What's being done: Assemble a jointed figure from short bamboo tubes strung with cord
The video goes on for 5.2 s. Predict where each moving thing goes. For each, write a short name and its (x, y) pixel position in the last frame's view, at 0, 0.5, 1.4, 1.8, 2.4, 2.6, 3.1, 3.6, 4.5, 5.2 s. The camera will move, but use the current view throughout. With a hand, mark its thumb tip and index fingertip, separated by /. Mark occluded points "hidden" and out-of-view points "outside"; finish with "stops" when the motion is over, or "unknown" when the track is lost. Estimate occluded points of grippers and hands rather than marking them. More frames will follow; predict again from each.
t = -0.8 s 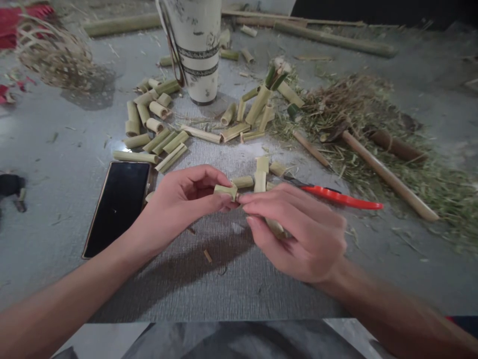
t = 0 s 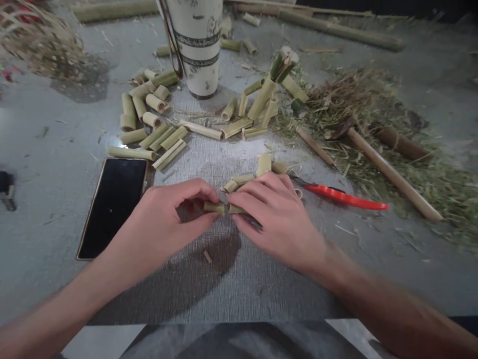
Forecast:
jointed bamboo tube figure: (255, 182) (263, 197) (263, 195) (263, 196) (262, 196) (262, 196) (263, 196) (260, 197) stops
wooden-handled carving knife: (315, 147) (315, 147) (313, 145) (472, 273) (269, 270) (262, 268) (256, 261) (257, 252) (262, 249) (258, 254)
left hand: (219, 212)/(220, 210) (213, 210)/(216, 210) (211, 212)/(218, 211) (210, 212)/(218, 212) (211, 215)/(220, 212) (212, 215)/(222, 213) (214, 216)/(222, 215) (213, 217)/(220, 216) (205, 218)/(213, 222) (202, 216)/(206, 226)
right hand: (236, 208)/(230, 207) (311, 171)/(308, 174) (326, 155)/(326, 160) (347, 234)/(339, 237) (259, 263)/(246, 258) (255, 264)/(241, 255) (251, 262)/(236, 251) (255, 251)/(240, 246) (262, 247)/(252, 239) (256, 253)/(248, 247)

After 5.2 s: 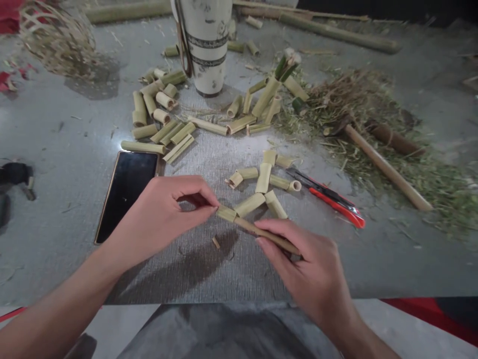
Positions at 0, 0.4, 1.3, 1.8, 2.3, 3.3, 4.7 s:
jointed bamboo tube figure: (262, 185) (262, 186) (256, 178) (258, 178) (258, 177) (264, 175) (264, 177)
wooden-handled carving knife: (265, 234) (274, 240) (234, 233) (228, 232) (230, 216) (227, 209) (229, 214)
left hand: (212, 204)/(216, 213) (213, 208)/(214, 210) (207, 207)/(217, 203) (210, 209)/(221, 209) (213, 221)/(216, 214) (222, 213)/(220, 209) (220, 214)/(220, 210)
right hand: (262, 237)/(254, 232) (283, 245)/(268, 228) (237, 216)/(242, 228) (241, 213)/(236, 227) (237, 213)/(242, 221) (234, 205)/(243, 219) (235, 206)/(250, 221)

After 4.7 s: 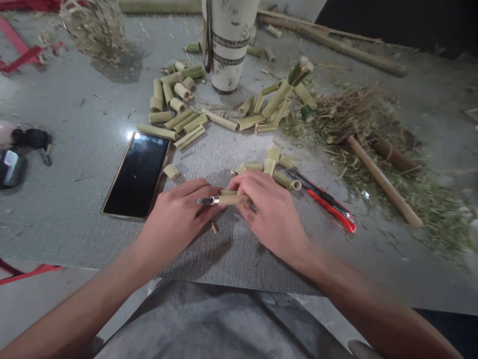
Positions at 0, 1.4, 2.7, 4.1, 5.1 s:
jointed bamboo tube figure: (267, 171) (268, 176) (257, 187) (302, 126) (304, 120)
wooden-handled carving knife: (230, 200) (276, 201) (303, 135) hidden hidden
left hand: (221, 201)/(221, 199) (237, 200)/(236, 196) (267, 163)/(265, 154) (359, 66)/(325, 83) (356, 43)/(320, 66)
right hand: (237, 195)/(249, 209) (282, 205)/(287, 208) (307, 132)/(325, 134) (280, 128)/(306, 122) (285, 120)/(308, 115)

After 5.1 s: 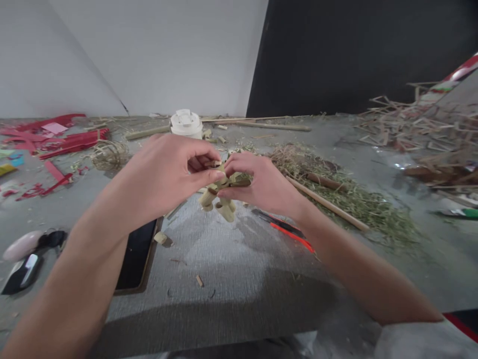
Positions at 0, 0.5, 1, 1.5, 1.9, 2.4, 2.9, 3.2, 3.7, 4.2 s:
jointed bamboo tube figure: (222, 193) (222, 192) (219, 193) (210, 174) (216, 173) (215, 171) (217, 186) (225, 185) (225, 190) (230, 194)
left hand: (223, 170)/(219, 173) (223, 168)/(216, 173) (226, 172)/(219, 176) (215, 151)/(205, 151) (209, 131)/(209, 139) (204, 128)/(205, 134) (224, 158)/(225, 161) (224, 165)/(222, 163) (222, 174)/(229, 149) (241, 182)/(231, 171)
right hand: (215, 195)/(226, 189) (215, 194)/(227, 190) (215, 194)/(224, 192) (228, 159)/(230, 146) (226, 183)/(218, 162) (224, 200)/(220, 187) (221, 183)/(219, 182) (232, 161)/(235, 165) (229, 168)/(222, 159) (232, 173)/(239, 165)

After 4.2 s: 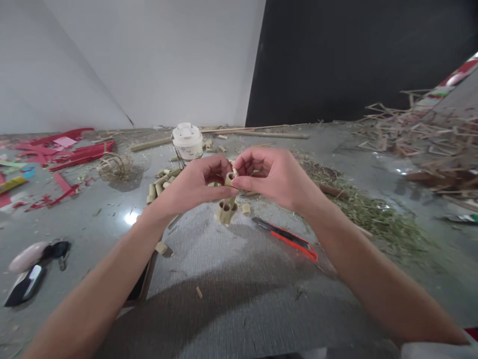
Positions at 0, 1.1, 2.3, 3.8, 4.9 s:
jointed bamboo tube figure: (227, 203) (230, 210) (236, 216) (237, 210) (218, 220)
left hand: (238, 191)/(228, 181) (244, 193)/(240, 197) (243, 198)/(238, 186) (241, 190)/(233, 175) (232, 197)/(228, 185)
right hand: (229, 183)/(235, 175) (237, 186)/(244, 190) (248, 188)/(241, 193) (245, 173)/(235, 178) (240, 198)/(232, 190)

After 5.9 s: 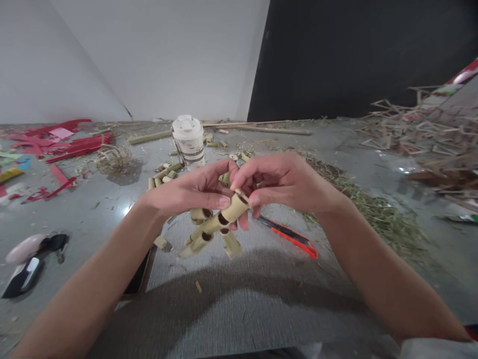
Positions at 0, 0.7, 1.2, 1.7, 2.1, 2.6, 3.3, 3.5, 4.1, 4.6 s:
jointed bamboo tube figure: (217, 221) (221, 216) (221, 216) (220, 214) stops
left hand: (236, 205)/(234, 190) (237, 198)/(233, 184) (234, 193)/(231, 182) (234, 189)/(230, 179) (238, 190)/(234, 178) (236, 192)/(234, 179) (236, 190)/(233, 181) (236, 186)/(234, 179) (236, 184)/(235, 173) (235, 187)/(234, 178)
right hand: (243, 205)/(235, 194) (246, 210)/(236, 192) (248, 208)/(237, 191) (247, 194)/(243, 194) (242, 194)/(242, 183) (245, 201)/(237, 193) (249, 203)/(246, 198) (245, 198)/(246, 195) (242, 186)/(250, 190) (246, 194)/(241, 179)

